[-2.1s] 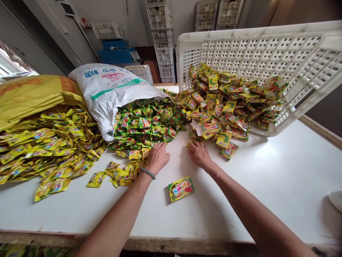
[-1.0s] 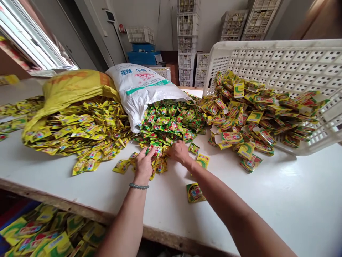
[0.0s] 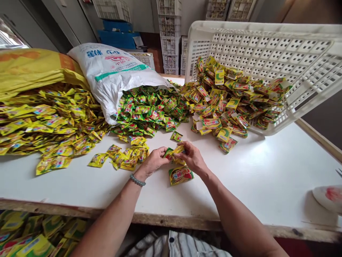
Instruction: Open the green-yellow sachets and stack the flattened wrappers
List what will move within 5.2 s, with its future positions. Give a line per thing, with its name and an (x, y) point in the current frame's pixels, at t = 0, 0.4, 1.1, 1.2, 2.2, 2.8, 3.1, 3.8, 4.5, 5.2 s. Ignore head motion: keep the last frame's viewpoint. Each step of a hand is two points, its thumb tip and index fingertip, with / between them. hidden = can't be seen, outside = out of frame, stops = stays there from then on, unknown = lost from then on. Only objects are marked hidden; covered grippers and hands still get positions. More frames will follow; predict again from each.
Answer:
yellow-green printed carton: (179, 161) (179, 161) (178, 148) (175, 149) (178, 157) (177, 157) (176, 160) (175, 157) (175, 160) (173, 161)
green sachet: (169, 153) (178, 149) (195, 138) (194, 140) (187, 146) hidden hidden hidden hidden hidden
yellow sachet: (179, 150) (183, 147) (201, 135) (198, 137) (190, 142) (184, 143) hidden hidden hidden hidden
left hand: (171, 161)/(172, 155) (184, 153)/(181, 147) (179, 147)/(174, 142) (175, 149)/(171, 142) (181, 153)/(180, 150) (185, 155)/(182, 148) (183, 154)/(180, 148) (180, 150)/(175, 142) (179, 149)/(172, 145) (177, 147)/(171, 141)
right hand: (176, 153)/(177, 147) (181, 149)/(179, 151) (197, 137)/(197, 141) (196, 137)/(196, 142) (188, 142)/(193, 148) (185, 142)/(185, 146) (181, 144)/(182, 151) (181, 146)/(177, 150) (181, 147)/(178, 148) (178, 148)/(176, 149)

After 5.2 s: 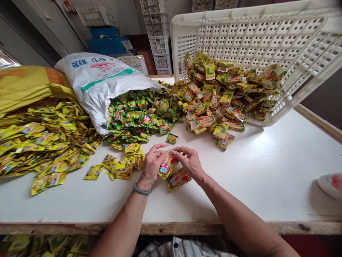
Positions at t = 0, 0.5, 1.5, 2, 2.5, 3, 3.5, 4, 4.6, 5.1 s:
yellow-green printed carton: (168, 165) (179, 178) stops
yellow-green printed carton: (221, 131) (221, 131) (221, 131) (221, 131) (193, 137) (166, 143) (178, 154) (175, 158) (178, 159) (175, 160)
green sachet: (172, 138) (170, 138) (184, 150) (183, 149) (187, 146) (191, 143) (195, 139) (198, 142) (192, 141) (189, 146)
yellow sachet: hidden hidden (179, 157) (177, 150) (181, 147) (184, 143) (189, 140) (192, 146) (187, 143) (183, 146)
left hand: (170, 151)/(164, 145) (153, 166)/(155, 156) (183, 148)/(179, 150) (183, 155)/(177, 149) (180, 152)/(175, 151) (175, 148)/(174, 145) (182, 159)/(180, 153) (180, 157)/(178, 151) (184, 159)/(181, 149) (180, 158)/(178, 150)
right hand: (172, 152)/(170, 153) (175, 146)/(166, 136) (181, 151)/(183, 146) (177, 153)/(180, 152) unknown

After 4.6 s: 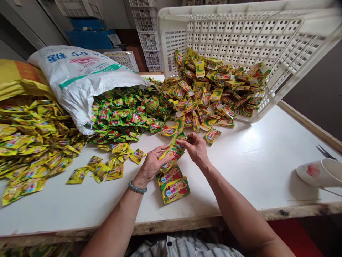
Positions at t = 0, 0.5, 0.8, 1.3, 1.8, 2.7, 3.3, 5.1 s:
yellow-green printed carton: (169, 157) (165, 159) (165, 160) (167, 160) (164, 154) (165, 163) (160, 161) hidden
green sachet: (181, 138) (178, 143) (179, 145) (175, 150) hidden hidden hidden hidden
left hand: (174, 157)/(171, 148) (170, 156)/(168, 149) (169, 156)/(167, 148) (173, 159)/(171, 149) (165, 147)/(163, 142) (168, 151)/(161, 145) (165, 150)/(161, 145) unknown
right hand: (177, 139)/(184, 140) (174, 145)/(183, 150) (173, 147)/(180, 151) (175, 152)/(178, 155) (171, 143)/(169, 145) (168, 150)/(169, 151) (168, 152)/(163, 150) (151, 153)/(148, 148)

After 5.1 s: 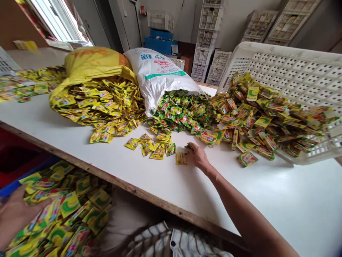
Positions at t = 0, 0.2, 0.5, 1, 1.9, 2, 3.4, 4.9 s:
yellow-green printed carton: (207, 137) (207, 137) (207, 137) (207, 137) (207, 137) (207, 137) (192, 162) (194, 158)
green sachet: (189, 148) (195, 156) (197, 154) (205, 154) (200, 154) (200, 153) (213, 149) hidden
yellow sachet: (182, 158) (182, 158) (182, 158) (183, 159) (189, 154) (189, 154) (205, 150) hidden
right hand: (189, 149)/(186, 144) (194, 154)/(193, 150) (198, 152)/(197, 154) (204, 148)/(203, 151) (196, 152)/(199, 153) (196, 151)/(198, 152) (212, 147)/(209, 147) (205, 150)/(203, 149)

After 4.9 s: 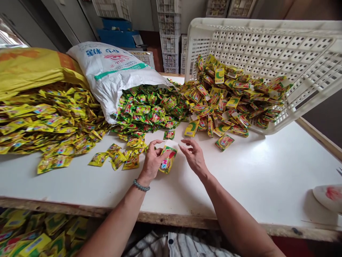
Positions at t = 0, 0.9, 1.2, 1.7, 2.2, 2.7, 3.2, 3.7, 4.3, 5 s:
yellow-green printed carton: (167, 158) (166, 161) (166, 165) (166, 164) (171, 182) stops
green sachet: (150, 149) (150, 149) (150, 149) (150, 149) (150, 149) (154, 148) (162, 153) (171, 158) (178, 152) (211, 133)
yellow sachet: hidden hidden hidden hidden hidden hidden hidden hidden (153, 150) (201, 135)
green sachet: (169, 134) (169, 134) (169, 134) (169, 134) (169, 134) (166, 141) (169, 143) stops
left hand: (172, 152)/(163, 143) (169, 151)/(163, 145) (171, 153)/(163, 148) (169, 152)/(163, 148) (172, 159)/(170, 157) (155, 153)/(158, 146) (161, 150)/(162, 146) (165, 154)/(161, 153) (149, 151)/(146, 145) (193, 131)/(185, 129)
right hand: (177, 147)/(178, 145) (172, 151)/(173, 153) (172, 154)/(175, 156) (173, 153)/(170, 155) (175, 146)/(172, 151) (167, 144)/(164, 144) (165, 151)/(166, 150) (169, 154)/(174, 155) (173, 150)/(175, 151) (205, 132)/(205, 132)

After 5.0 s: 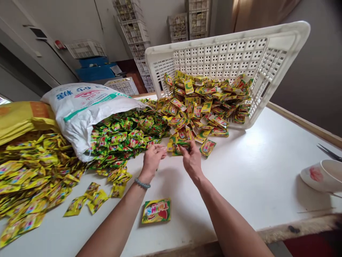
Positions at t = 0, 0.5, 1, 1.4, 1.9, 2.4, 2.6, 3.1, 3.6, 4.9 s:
yellow-green printed carton: (173, 143) (166, 159) (157, 181) (155, 180) (153, 181) (154, 181) (154, 182) (154, 178) (156, 180) (151, 188)
green sachet: (183, 148) (187, 145) (168, 165) (162, 163) (155, 168) (157, 169) hidden hidden hidden hidden
yellow sachet: (177, 150) (182, 147) (166, 167) hidden hidden hidden hidden hidden hidden hidden
right hand: (180, 147)/(182, 146) (186, 145)/(188, 140) (167, 163)/(168, 161) (163, 160)/(167, 158) (160, 165)/(161, 167) (162, 163)/(162, 164) (157, 168)/(159, 172) (156, 166)/(158, 163) (155, 170)/(159, 167) (153, 170)/(153, 178)

